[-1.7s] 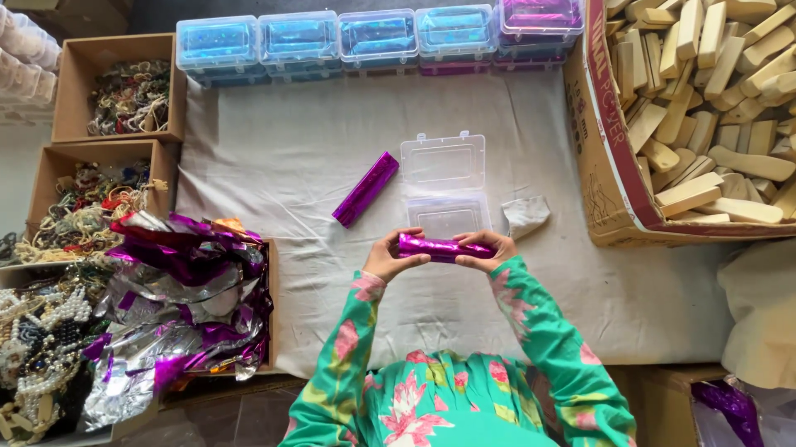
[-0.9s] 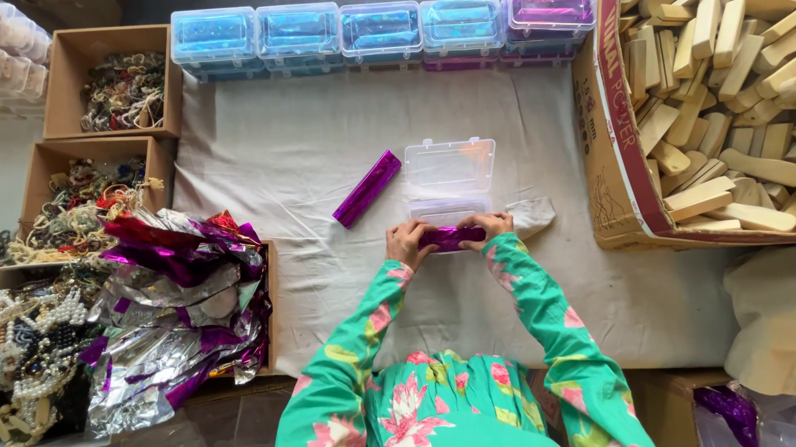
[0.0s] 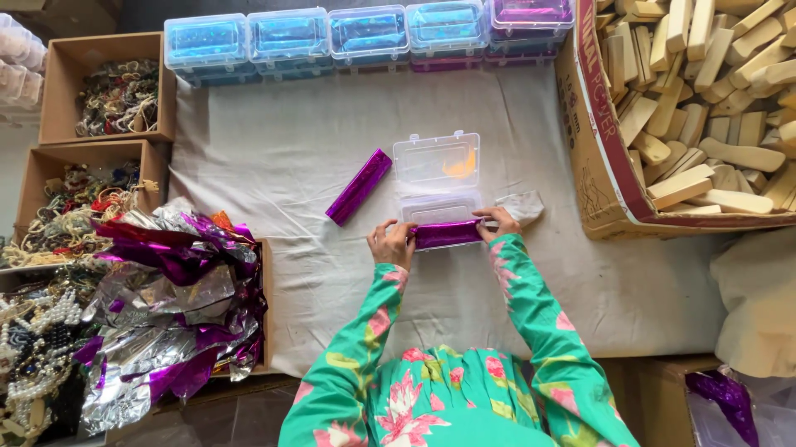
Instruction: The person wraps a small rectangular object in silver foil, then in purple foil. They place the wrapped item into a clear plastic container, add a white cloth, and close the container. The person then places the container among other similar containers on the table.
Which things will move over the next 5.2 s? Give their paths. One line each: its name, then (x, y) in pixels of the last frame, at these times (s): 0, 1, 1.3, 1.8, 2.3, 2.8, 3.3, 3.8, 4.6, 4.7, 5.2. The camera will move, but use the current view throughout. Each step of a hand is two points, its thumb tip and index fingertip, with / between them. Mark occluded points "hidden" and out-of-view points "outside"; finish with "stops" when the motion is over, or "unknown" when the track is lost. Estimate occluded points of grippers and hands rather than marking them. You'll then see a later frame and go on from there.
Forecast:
purple foil-wrapped block: (358, 186) (358, 186) (358, 186) (364, 182) (369, 180) (396, 221) (422, 228) (423, 243) (439, 243) (437, 241) (440, 214)
left hand: (414, 236)/(415, 224) (405, 223)/(400, 214) (403, 221)/(397, 212) (361, 199)/(350, 177) (368, 198)/(352, 181) (399, 235)/(392, 218) (427, 251)/(420, 232) (430, 258)/(421, 229) (418, 257)/(399, 216) (420, 259)/(411, 222) (426, 228)/(420, 203)
right hand: (478, 223)/(474, 210) (438, 240)/(437, 221) (438, 246)/(441, 217) (491, 264)/(499, 247) (488, 265)/(495, 248) (457, 250)/(472, 225) (436, 269)/(435, 227) (440, 263)/(439, 237) (452, 261)/(457, 231) (449, 260)/(453, 229) (453, 228)/(455, 199)

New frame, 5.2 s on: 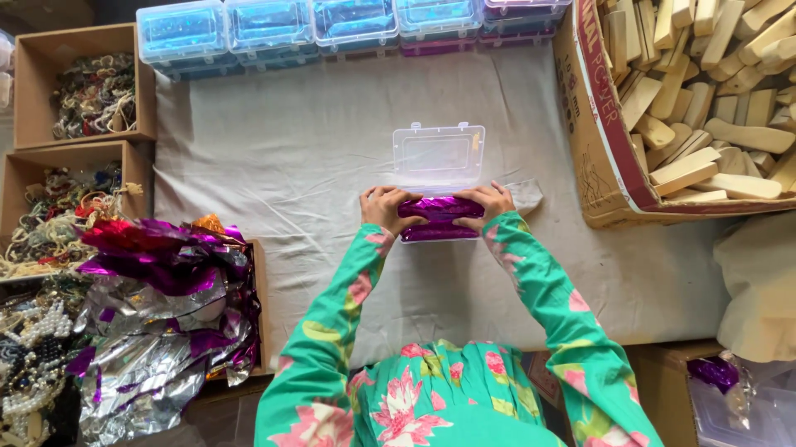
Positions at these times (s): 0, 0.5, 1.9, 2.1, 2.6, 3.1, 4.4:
left hand: (426, 224)/(420, 198) (428, 218)/(421, 194) (411, 205)/(405, 204) (405, 199)/(390, 192) (404, 198)/(397, 189) (406, 191)/(394, 184) (404, 202)/(386, 183)
right hand: (454, 224)/(455, 194) (455, 217)/(455, 189) (475, 201)/(475, 194) (485, 193)/(484, 185) (476, 190)/(486, 181) (482, 183)/(488, 164) (462, 191)/(466, 167)

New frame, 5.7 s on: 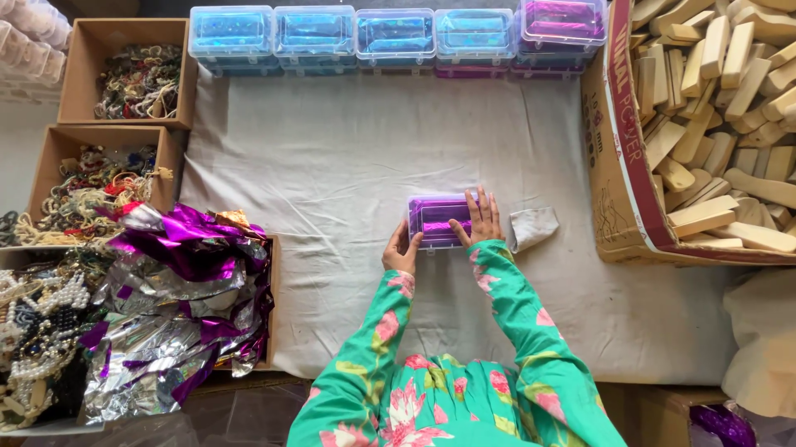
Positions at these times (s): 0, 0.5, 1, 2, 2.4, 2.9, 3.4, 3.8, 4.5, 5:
small white cloth: (534, 226) (534, 226) (534, 226) (534, 226) (530, 226) (512, 201) (448, 235) (463, 228) (452, 245) (442, 236)
left hand: (418, 235)/(403, 219) (419, 239)/(401, 221) (429, 248)/(419, 226) (442, 259)/(437, 227) (441, 262)/(439, 228) (432, 258)/(438, 228) (429, 256)/(434, 228) (431, 261)/(431, 227) (432, 257)/(427, 224) (426, 250)/(416, 222)
right hand: (448, 223)/(467, 191) (449, 220)/(467, 190) (447, 222)/(465, 191) (450, 229)/(467, 199) (510, 236)/(527, 214) (507, 222)/(507, 205) (427, 241)/(439, 208) (443, 229)/(449, 199) (440, 241)/(448, 215) (421, 254)/(427, 221)

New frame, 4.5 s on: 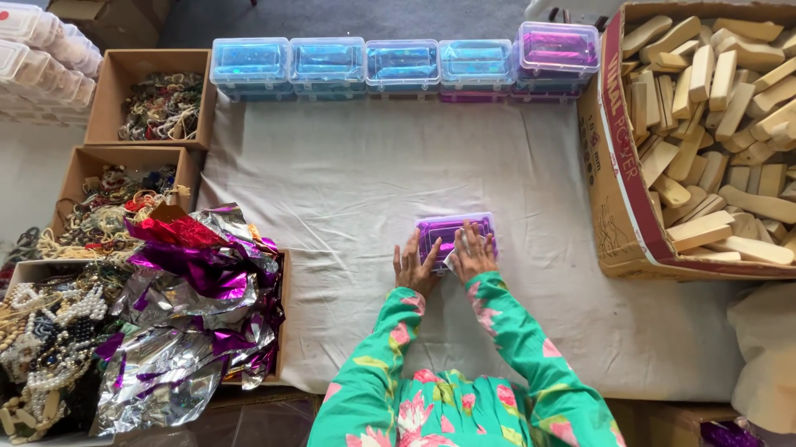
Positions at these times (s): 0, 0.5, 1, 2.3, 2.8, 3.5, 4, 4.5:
small white cloth: (463, 257) (453, 249) hidden hidden hidden hidden hidden (477, 243)
left hand: (442, 271)/(438, 238) (437, 264)/(427, 236) (432, 261)/(421, 236) (451, 274)/(432, 236) (451, 269)/(435, 236) (449, 271)/(436, 236) (451, 271)/(420, 234) (451, 270)/(419, 234)
right hand: (450, 256)/(457, 230) (431, 269)/(437, 236) (431, 258)/(436, 228) (463, 241)/(474, 211) (462, 241)/(474, 210) (447, 242)/(458, 211) (457, 240)/(469, 209) (457, 258)/(462, 228)

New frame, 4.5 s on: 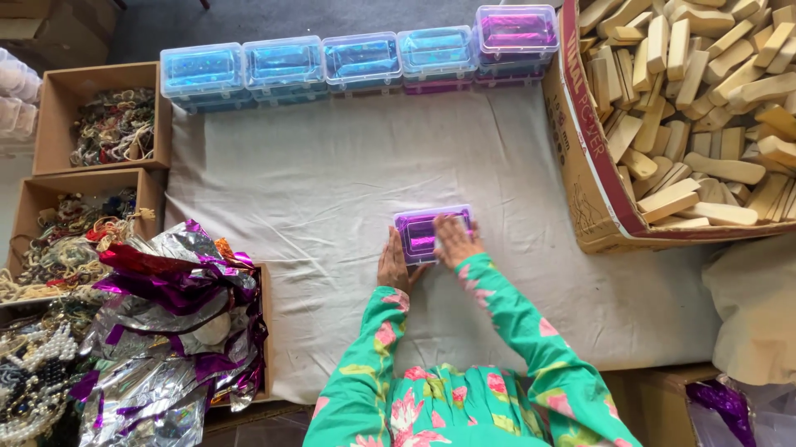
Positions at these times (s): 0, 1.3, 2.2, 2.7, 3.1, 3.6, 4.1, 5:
small white cloth: (453, 233) (409, 234) (418, 235) (445, 243) (428, 239) (425, 236) (425, 239) (450, 227)
left hand: (429, 263)/(393, 230) (415, 258)/(385, 232) (409, 255)/(388, 232) (426, 265)/(389, 231) (417, 260)/(389, 231) (417, 259)/(387, 232) (412, 256)/(389, 232) (426, 265)/(391, 231)
right hand: (435, 250)/(437, 219) (396, 253)/(391, 221) (398, 256)/(398, 224) (426, 265)/(429, 231) (408, 261)/(410, 226) (410, 245)/(418, 214) (407, 257)/(411, 223) (428, 238)/(434, 209)

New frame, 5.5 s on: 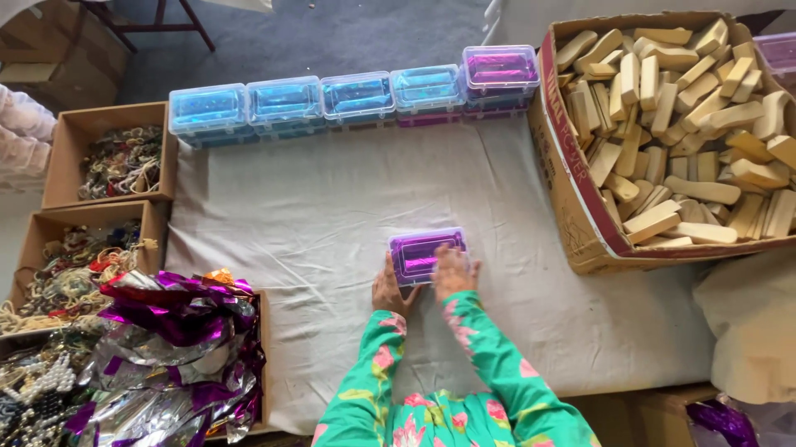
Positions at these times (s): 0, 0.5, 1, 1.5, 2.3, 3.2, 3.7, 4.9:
small white cloth: (454, 264) (449, 258) (445, 252) (435, 258) (419, 268) (413, 266) (437, 268) (420, 259)
left hand: (424, 284)/(386, 253) (420, 284)/(387, 254) (423, 284)/(387, 254) (420, 286)/(385, 254) (405, 280)/(385, 255) (405, 279)/(386, 254) (421, 292)/(385, 257) (409, 283)/(386, 256)
right hand: (435, 273)/(440, 247) (402, 263)/(406, 232) (421, 268)/(432, 233) (404, 274)/(414, 236) (399, 310)/(401, 263) (388, 305)/(398, 256) (415, 302)/(422, 253) (396, 294)/(408, 246)

